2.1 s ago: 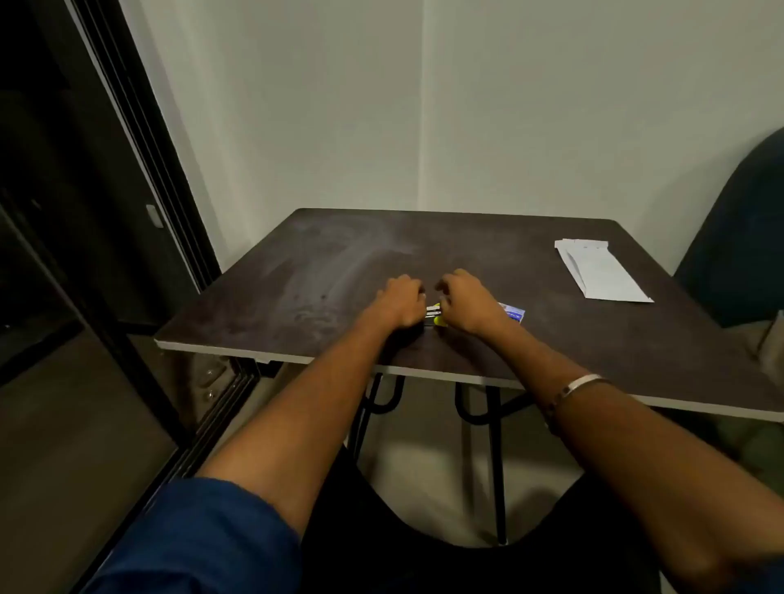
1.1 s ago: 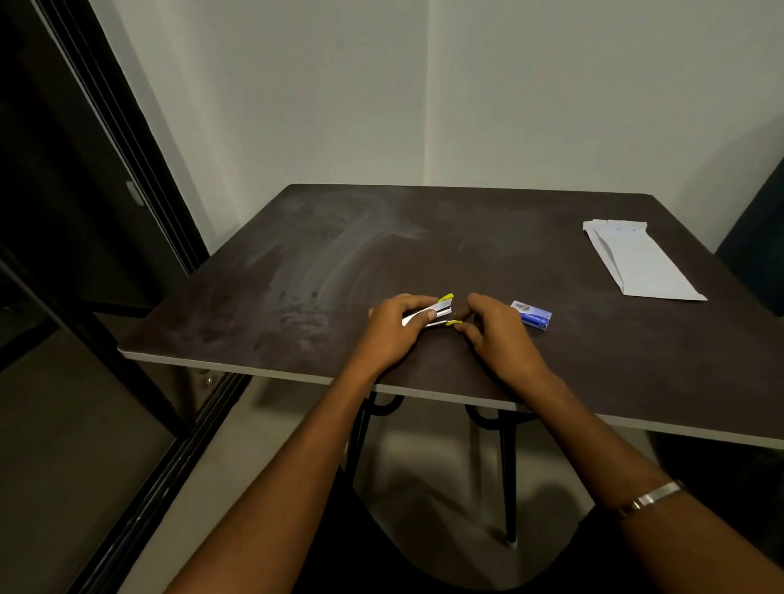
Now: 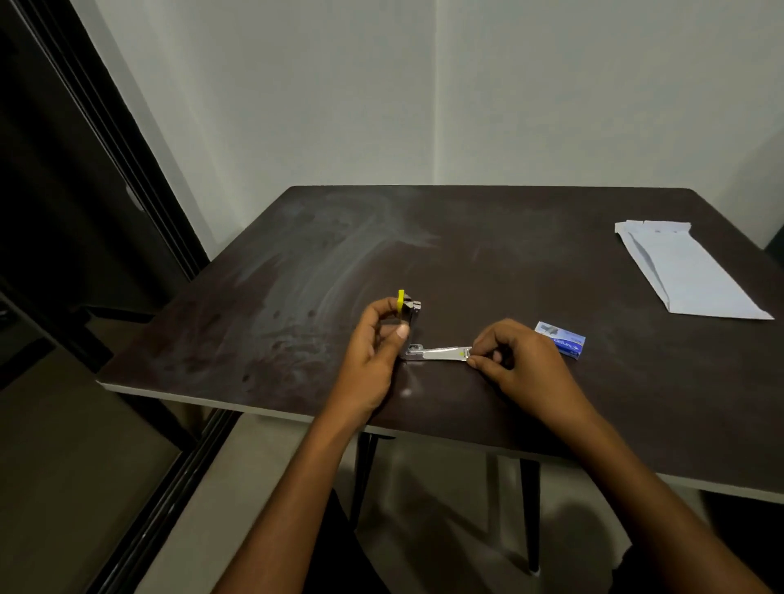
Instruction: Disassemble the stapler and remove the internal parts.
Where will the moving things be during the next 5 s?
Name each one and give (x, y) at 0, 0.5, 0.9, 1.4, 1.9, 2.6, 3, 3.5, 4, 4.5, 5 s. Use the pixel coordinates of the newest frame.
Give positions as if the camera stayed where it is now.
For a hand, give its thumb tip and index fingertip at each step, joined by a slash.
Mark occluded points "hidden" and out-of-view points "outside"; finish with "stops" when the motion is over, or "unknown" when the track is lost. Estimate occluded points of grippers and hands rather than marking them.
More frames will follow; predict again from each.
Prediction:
metal stapler with yellow tips: (416, 340) (408, 339) (409, 341) (409, 340) (418, 344) (421, 350) (431, 353) (444, 353) stops
left hand: (404, 331)/(407, 306) (404, 326)/(407, 303) (410, 329)/(410, 304) (404, 326)/(408, 301) (400, 326)/(399, 306) (382, 355)/(381, 337) (416, 360)/(412, 339) (437, 353)/(438, 342) stops
right hand: (472, 361)/(476, 362) (411, 315)/(402, 294) (411, 313)/(407, 301) (418, 314)/(415, 308) (467, 337)/(469, 330) (486, 355)/(485, 353) (491, 358)/(489, 351) (491, 359)/(489, 356) (471, 365)/(467, 355) (446, 356)/(440, 333) (462, 353)/(433, 324)

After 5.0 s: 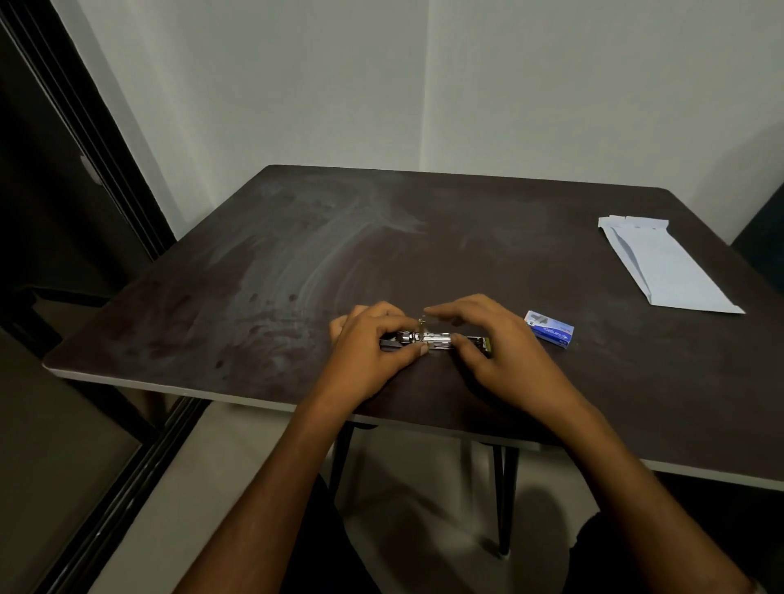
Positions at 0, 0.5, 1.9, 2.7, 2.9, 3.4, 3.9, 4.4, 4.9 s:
right hand: (454, 340)/(426, 309) (522, 341)/(478, 338) (451, 338)/(435, 338) (447, 331)/(441, 337) (456, 329)/(452, 334) (447, 331)/(446, 338) (438, 334)/(440, 337) (450, 339)/(431, 331) (463, 335)/(458, 338)

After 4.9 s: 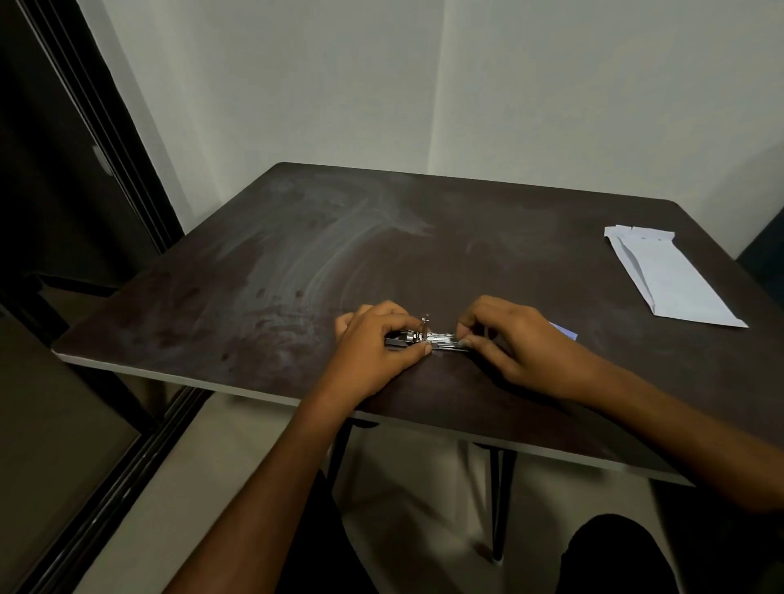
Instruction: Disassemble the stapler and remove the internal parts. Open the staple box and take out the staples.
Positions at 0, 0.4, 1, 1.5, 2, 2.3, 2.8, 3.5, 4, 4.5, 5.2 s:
small blue staple box: (565, 332) (565, 332) (565, 332) (565, 332) (565, 344) (586, 354) (588, 355) (594, 357) (594, 357) (566, 356) (564, 356)
left hand: (433, 340)/(429, 325) (433, 339)/(428, 324) (443, 343)/(431, 302) (527, 349)/(535, 323) (546, 345)/(549, 324) (578, 360)/(568, 338) (584, 363)/(576, 340) (574, 360)/(567, 339) (574, 359)/(565, 337) stops
right hand: (467, 337)/(462, 340) (476, 375)/(473, 376) (519, 367)/(500, 367) (592, 381)/(562, 374) (618, 359)/(592, 348) (641, 360)/(613, 352) (637, 365)/(609, 354) (615, 365)/(607, 339) (614, 360)/(603, 334) (586, 361)/(572, 353) (574, 358)/(566, 349)

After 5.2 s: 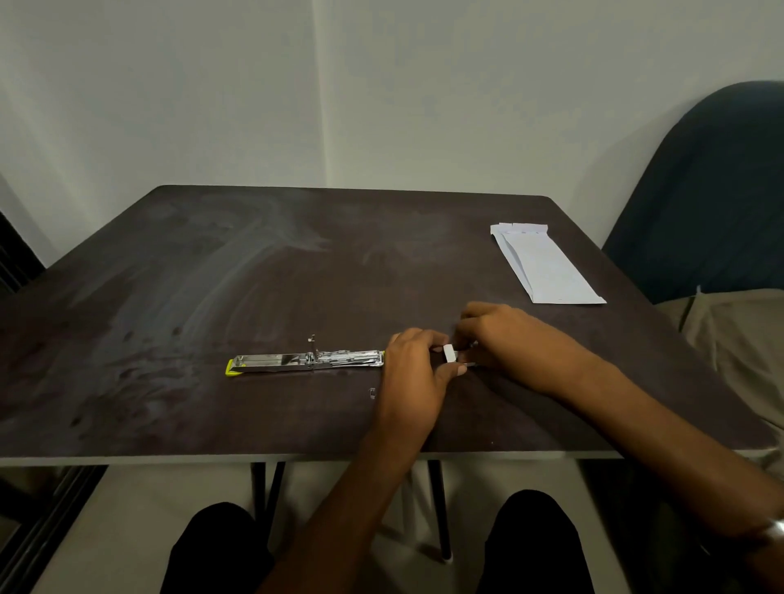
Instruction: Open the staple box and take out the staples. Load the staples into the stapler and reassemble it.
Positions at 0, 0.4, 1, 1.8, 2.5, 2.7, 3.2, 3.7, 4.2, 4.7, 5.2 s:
metal stapler with yellow tips: (307, 360) (307, 360) (307, 360) (307, 360) (326, 361) stops
small blue staple box: (454, 355) (453, 355) (463, 356) (467, 359) (491, 354) stops
short silver staple strip: hidden hidden hidden (455, 339) (372, 341) (359, 344) (345, 342) (348, 346) (345, 349) (340, 352) (339, 355)
left hand: (463, 359)/(449, 335) (462, 359)/(448, 338) (463, 358)/(448, 333) (465, 361)/(443, 325) (297, 355)/(293, 328) (306, 361)/(297, 329) (322, 367)/(312, 342) stops
right hand: (462, 355)/(455, 348) (450, 348)/(453, 341) (462, 352)/(469, 349) (458, 345)/(453, 337) (372, 347)/(356, 334) (358, 351)/(343, 336) (351, 342)/(332, 327) (350, 343)/(336, 332) (348, 350)/(343, 347) (351, 347)/(342, 351) (350, 349)/(339, 352)

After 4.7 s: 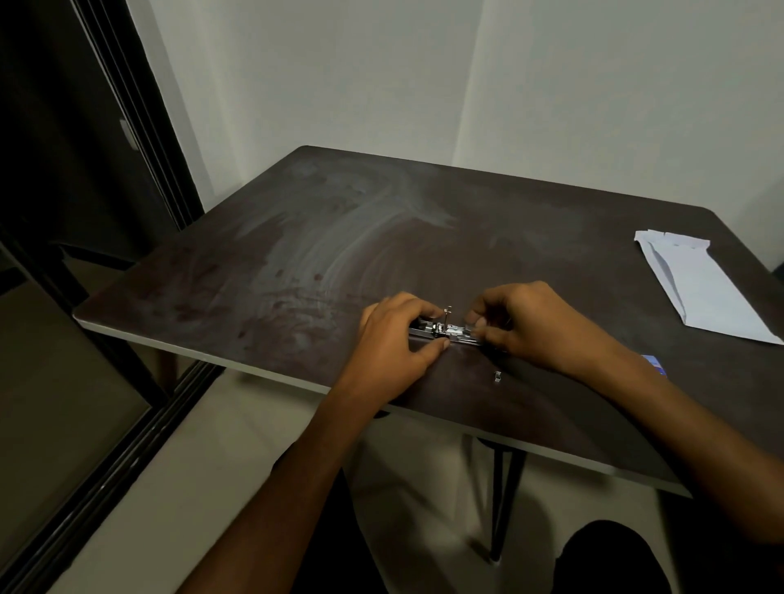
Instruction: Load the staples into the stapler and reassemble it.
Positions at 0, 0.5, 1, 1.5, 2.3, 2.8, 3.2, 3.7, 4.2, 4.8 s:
metal stapler with yellow tips: (446, 332) (447, 334) (447, 334) (451, 334) (465, 337) (448, 333) (443, 329) (482, 319) (488, 313) (496, 316)
left hand: (449, 337)/(444, 311) (448, 337)/(443, 311) (447, 337)/(445, 316) (448, 335)/(448, 312) (441, 333)/(465, 319) (422, 333)/(429, 317) (409, 342)/(408, 326) (463, 333)/(457, 315) (484, 329)/(471, 314) (497, 335)/(489, 321)
right hand: (483, 326)/(472, 328) (480, 327)/(468, 328) (482, 347)/(463, 333) (502, 346)/(490, 332) (513, 351)/(504, 324) (506, 349)/(506, 339) (515, 344)/(506, 326) (502, 334)/(493, 315) (495, 346)/(506, 279) (490, 342)/(507, 289)

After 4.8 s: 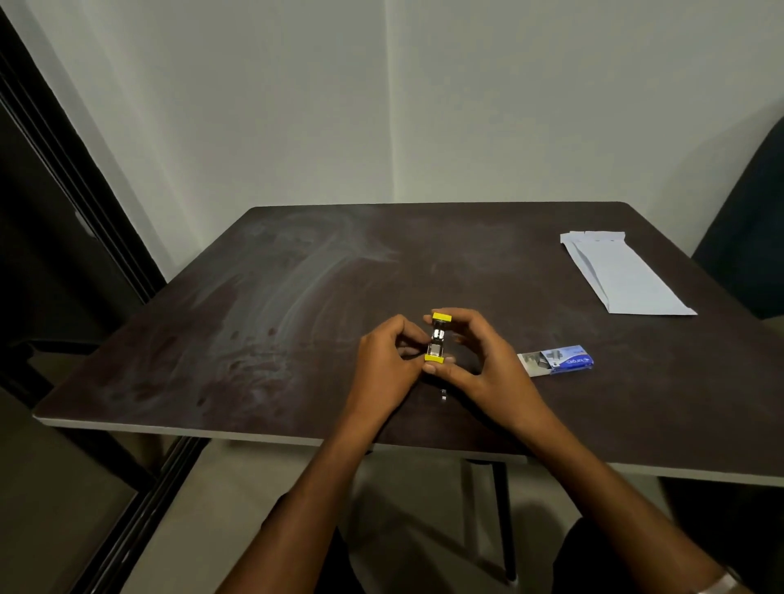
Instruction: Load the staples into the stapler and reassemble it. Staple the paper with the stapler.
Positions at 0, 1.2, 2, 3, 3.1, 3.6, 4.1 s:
metal stapler with yellow tips: (437, 338) (476, 304) (694, 349) (695, 350) (696, 350) (687, 351) (540, 326)
folded white paper: (622, 274) (622, 274) (622, 274) (622, 274) (627, 275) (613, 266) (502, 276)
left hand: (439, 356)/(426, 345) (490, 339)/(472, 322) (617, 309)/(602, 310) (638, 307)/(605, 299) (638, 306)/(603, 304) (599, 286)/(604, 268) (499, 295)/(502, 280)
right hand: (426, 365)/(433, 314) (464, 323)/(472, 281) (716, 308)/(681, 321) (717, 306)/(683, 318) (717, 305)/(684, 318) (696, 306)/(662, 321) (533, 275)/(512, 320)

